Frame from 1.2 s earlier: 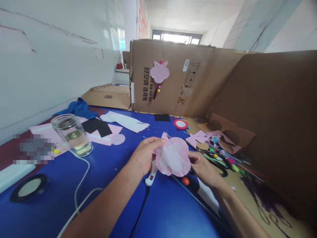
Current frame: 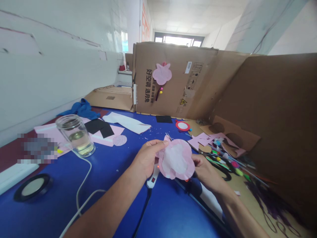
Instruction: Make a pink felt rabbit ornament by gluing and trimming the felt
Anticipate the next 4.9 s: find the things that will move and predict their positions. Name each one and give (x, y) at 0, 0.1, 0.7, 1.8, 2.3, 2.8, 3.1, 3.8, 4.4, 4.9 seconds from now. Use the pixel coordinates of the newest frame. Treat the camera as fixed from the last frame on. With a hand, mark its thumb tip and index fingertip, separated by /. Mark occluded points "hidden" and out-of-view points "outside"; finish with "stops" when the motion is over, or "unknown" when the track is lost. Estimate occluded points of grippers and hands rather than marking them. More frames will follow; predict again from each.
pink felt rabbit ornament with tassel: (176, 159) (176, 159) (175, 159) (173, 160) (172, 160) (168, 167) (169, 170) stops
black-handled scissors: (192, 165) (192, 165) (192, 164) (190, 163) (189, 162) (193, 159) (192, 164) stops
left hand: (171, 142)/(166, 147) (171, 143)/(165, 146) (170, 143)/(165, 146) (171, 143)/(165, 147) (169, 143)/(164, 147) (172, 151)/(171, 151) (175, 155)/(175, 152) stops
right hand: (178, 169)/(178, 171) (178, 169)/(180, 173) (178, 169)/(176, 171) (180, 168)/(174, 167) (181, 168)/(172, 164) (196, 172)/(185, 162) (195, 177)/(182, 168) (193, 175)/(181, 167) (193, 176)/(181, 169) (194, 176)/(182, 170)

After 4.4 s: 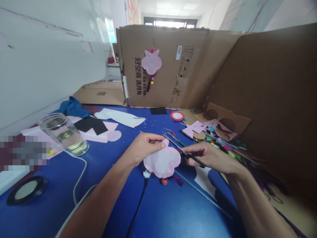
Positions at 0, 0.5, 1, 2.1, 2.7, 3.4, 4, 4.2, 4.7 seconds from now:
pink felt rabbit ornament with tassel: (162, 161) (162, 162) (161, 163) (159, 169) (158, 170) (159, 159) (162, 149) (163, 152) (165, 148)
black-handled scissors: (183, 152) (182, 152) (182, 152) (186, 158) (186, 158) (184, 139) (185, 139) (183, 140) (187, 138)
left hand: (169, 147)/(168, 142) (168, 147)/(168, 142) (168, 147)/(168, 144) (170, 150)/(169, 149) (169, 152)/(169, 150) (166, 144)/(164, 140) (163, 136)/(158, 136) (165, 136)/(159, 137) (165, 136)/(160, 134)
right hand: (185, 163)/(175, 158) (186, 163)/(175, 159) (185, 164)/(175, 159) (189, 168)/(179, 162) (190, 170)/(180, 162) (184, 144)/(182, 148) (174, 145)/(183, 140) (173, 149)/(180, 142) (176, 145)/(183, 140)

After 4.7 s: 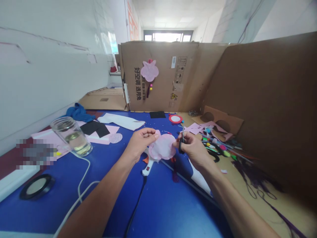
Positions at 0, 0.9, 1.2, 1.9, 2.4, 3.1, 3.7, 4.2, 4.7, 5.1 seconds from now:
pink felt rabbit ornament with tassel: (162, 147) (159, 150) (163, 152) (163, 154) (163, 153) (163, 153) (161, 156) (160, 164) stops
black-handled scissors: (182, 137) (178, 139) (181, 150) (180, 150) (180, 150) (180, 150) (180, 143) (184, 153) stops
left hand: (161, 135)/(158, 134) (161, 136)/(157, 136) (163, 136)/(159, 136) (163, 136)/(159, 136) (163, 137)/(158, 137) (163, 137)/(158, 137) (165, 140)/(161, 140) (169, 150)/(166, 149) stops
right hand: (172, 144)/(179, 139) (173, 147)/(173, 138) (172, 154)/(168, 149) (172, 155)/(166, 148) (172, 154)/(167, 149) (172, 156)/(166, 149) (178, 154)/(173, 146) (186, 164)/(179, 156) stops

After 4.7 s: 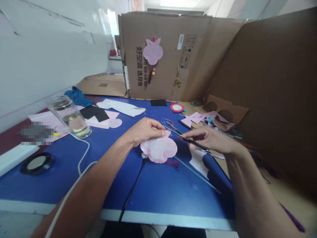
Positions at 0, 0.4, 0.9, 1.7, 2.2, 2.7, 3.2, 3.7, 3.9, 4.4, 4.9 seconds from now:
pink felt rabbit ornament with tassel: (159, 149) (159, 149) (159, 149) (159, 137) (162, 140) (165, 132) (165, 131) (165, 134) (166, 134) (168, 130) (169, 121)
black-handled scissors: (184, 138) (184, 139) (184, 138) (178, 123) (178, 124) (186, 118) (187, 118) (182, 120) (183, 119) (187, 118) (191, 117)
left hand: (168, 135)/(166, 133) (168, 135)/(165, 134) (168, 135)/(165, 134) (162, 123)/(158, 122) (164, 123)/(159, 125) (161, 115)/(160, 122) (165, 126)/(164, 124) (166, 126)/(163, 126) (166, 125)/(163, 126) (167, 126)/(166, 125) (172, 124)/(171, 124)
right hand: (186, 147)/(178, 141) (186, 148)/(178, 141) (186, 148)/(178, 141) (172, 130)/(173, 122) (170, 131)/(174, 123) (177, 124)/(180, 118) (180, 122)/(182, 116) (174, 126)/(178, 119) (175, 126)/(177, 119) (178, 122)/(182, 116) (183, 117)/(186, 113)

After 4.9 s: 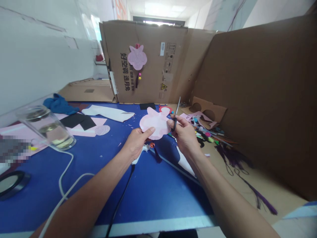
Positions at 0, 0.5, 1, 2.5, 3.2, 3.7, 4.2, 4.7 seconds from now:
pink felt rabbit ornament with tassel: (155, 125) (147, 119) (136, 113) (140, 121) stops
black-handled scissors: (175, 120) (173, 119) (166, 128) (163, 147) stops
left hand: (158, 128)/(157, 128) (146, 119)/(147, 118) (135, 113)/(135, 114) (139, 119)/(139, 122) (139, 121)/(140, 124) stops
right hand: (167, 121)/(171, 116) (167, 120)/(168, 117) (164, 134)/(163, 131) (164, 157)/(160, 151) stops

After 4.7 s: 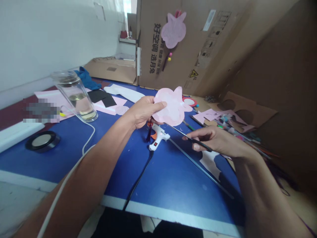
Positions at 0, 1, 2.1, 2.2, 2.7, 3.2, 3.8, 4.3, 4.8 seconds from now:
left hand: (169, 105)/(168, 109) (167, 100)/(167, 102) (168, 100)/(168, 103) stops

